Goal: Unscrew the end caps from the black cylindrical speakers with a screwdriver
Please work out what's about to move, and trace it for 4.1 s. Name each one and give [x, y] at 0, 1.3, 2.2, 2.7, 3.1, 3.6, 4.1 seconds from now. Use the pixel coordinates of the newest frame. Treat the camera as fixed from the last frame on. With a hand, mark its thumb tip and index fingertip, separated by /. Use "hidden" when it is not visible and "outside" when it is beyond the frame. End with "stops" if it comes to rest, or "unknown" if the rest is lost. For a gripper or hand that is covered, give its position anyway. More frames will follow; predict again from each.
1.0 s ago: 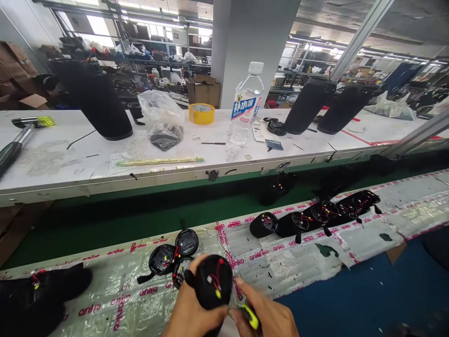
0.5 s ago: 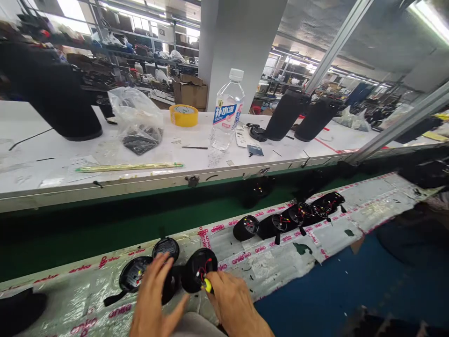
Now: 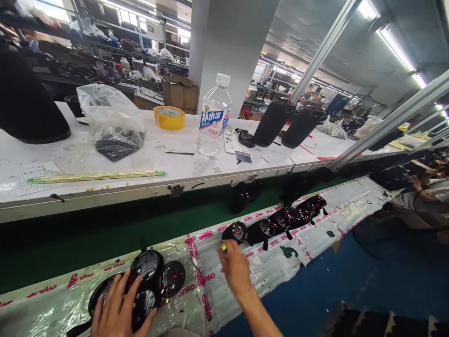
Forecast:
yellow and black screwdriver: [224, 247] outside outside outside outside outside [197, 331]
black cylindrical speaker: [234, 234] [162, 328] outside outside outside stops
left hand: [147, 303]/[141, 278] outside/[170, 305] outside/[162, 301] outside/[174, 305] outside/[169, 302] outside/[161, 299] outside/[163, 294]
right hand: [220, 250]/[219, 244] outside/[191, 336] outside outside outside outside outside

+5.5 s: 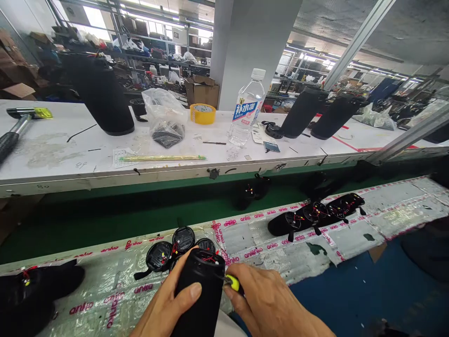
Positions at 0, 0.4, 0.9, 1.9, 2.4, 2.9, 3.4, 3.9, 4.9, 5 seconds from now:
yellow and black screwdriver: [233, 283] [225, 288] [227, 290] [221, 286] [225, 287] [221, 289] [221, 290] [226, 278] [217, 286] [218, 286]
black cylindrical speaker: [199, 294] [195, 299] [198, 298] [191, 300] [195, 301] [192, 302] [193, 304] [188, 300] [186, 303] [185, 303]
left hand: [198, 277]/[197, 249] [199, 285]/[199, 250] [211, 296]/[199, 250] [201, 290]/[197, 248] [208, 292]/[199, 248] [202, 285]/[195, 248] [204, 293]/[196, 255] [192, 279]/[198, 249] [193, 288]/[193, 250] [194, 289]/[193, 249]
right hand: [231, 285]/[228, 280] [225, 288]/[225, 290] [232, 296]/[234, 303] [224, 287]/[221, 290] [229, 293]/[227, 299] [223, 289]/[221, 293] [235, 295]/[229, 302] [227, 282]/[222, 282] [222, 288]/[220, 292] [226, 288]/[220, 293]

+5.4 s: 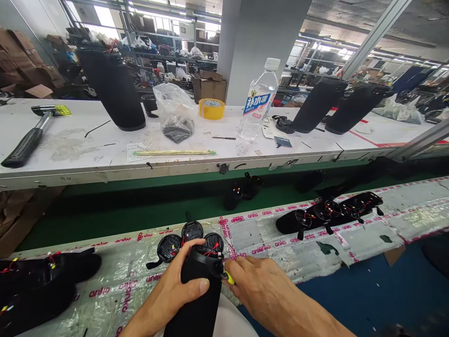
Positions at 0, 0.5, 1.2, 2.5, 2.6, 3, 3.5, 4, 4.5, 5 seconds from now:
yellow and black screwdriver: [229, 278] [224, 274] [217, 277] [205, 276] [212, 289] [244, 258] [264, 251] [218, 203] [252, 213] [245, 247]
black cylindrical speaker: [198, 291] [198, 290] [197, 285] [192, 282] [191, 283] [201, 275] [228, 284] [216, 271] [209, 266] hidden
black cylindrical speaker: [232, 196] [232, 196] [232, 196] [232, 196] [232, 196] [232, 196] [232, 196] [213, 196] [207, 207] [212, 274]
left hand: [206, 278]/[204, 241] [205, 272]/[202, 238] [199, 263]/[190, 238] [198, 262]/[184, 241] [190, 255]/[185, 241] [209, 287]/[199, 242] [227, 295]/[239, 267] [223, 278]/[224, 270] [199, 223]/[199, 207] [202, 253]/[223, 243]
right hand: [234, 279]/[231, 281] [226, 280]/[229, 280] [220, 285]/[214, 276] [212, 287]/[207, 280] [209, 286]/[208, 276] [241, 261]/[235, 250] [257, 250]/[253, 247] [214, 207]/[216, 201] [238, 220]/[239, 217] [231, 258]/[226, 242]

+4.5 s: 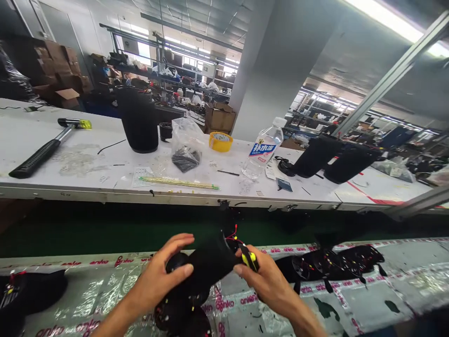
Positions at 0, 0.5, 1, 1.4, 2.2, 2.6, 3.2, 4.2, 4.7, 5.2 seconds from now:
yellow and black screwdriver: [250, 258] [239, 305] [223, 333] outside outside [240, 325] outside outside [207, 332] outside
black cylindrical speaker: [209, 262] outside outside outside outside outside outside outside outside outside
left hand: [192, 263]/[195, 242] [192, 308]/[215, 293] [191, 330]/[203, 290] outside/[204, 297] outside/[193, 285] outside/[215, 310] [196, 334]/[187, 285] [191, 324]/[169, 289] [181, 313]/[177, 284] [184, 334]/[182, 289]
right hand: [234, 265]/[235, 261] [222, 318]/[218, 293] outside/[218, 330] outside outside/[222, 311] [230, 332]/[223, 299] outside/[213, 335] outside/[204, 329] outside/[204, 334] outside

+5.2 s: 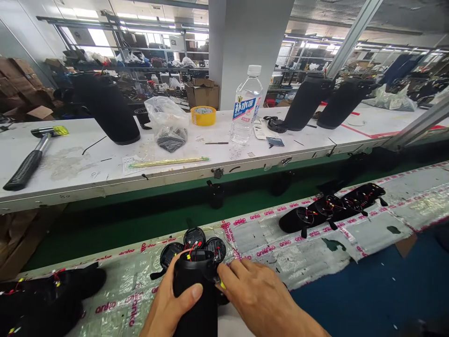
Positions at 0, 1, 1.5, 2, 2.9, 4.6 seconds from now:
yellow and black screwdriver: [222, 284] [226, 228] [213, 201] [239, 211] [230, 253] [234, 261]
black cylindrical speaker: [196, 295] [160, 308] [158, 302] [155, 294] stops
black cylindrical speaker: [215, 195] [215, 195] [195, 195] [189, 199] hidden [175, 300]
left hand: [199, 279]/[194, 252] [160, 320]/[156, 286] unknown
right hand: [226, 282]/[224, 283] [222, 229]/[223, 230] [210, 205]/[212, 199] [231, 214]/[231, 210] [227, 262]/[218, 254] [231, 270]/[225, 263]

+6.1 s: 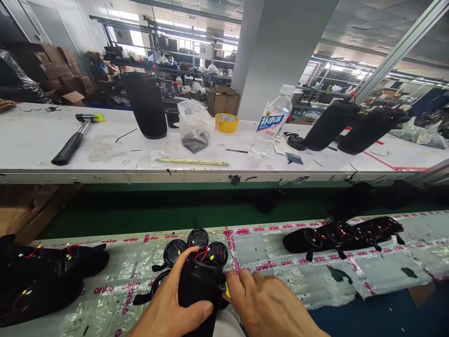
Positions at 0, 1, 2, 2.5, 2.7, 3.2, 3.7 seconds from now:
yellow and black screwdriver: [228, 291] [225, 285] [225, 293] [224, 292] [225, 297] [233, 277] [222, 287]
right hand: [237, 291]/[232, 287] [226, 291]/[228, 291] [237, 292]/[228, 289] [243, 297]/[228, 288] [246, 299]/[232, 296] [229, 281]/[229, 284] [228, 291]/[226, 295]

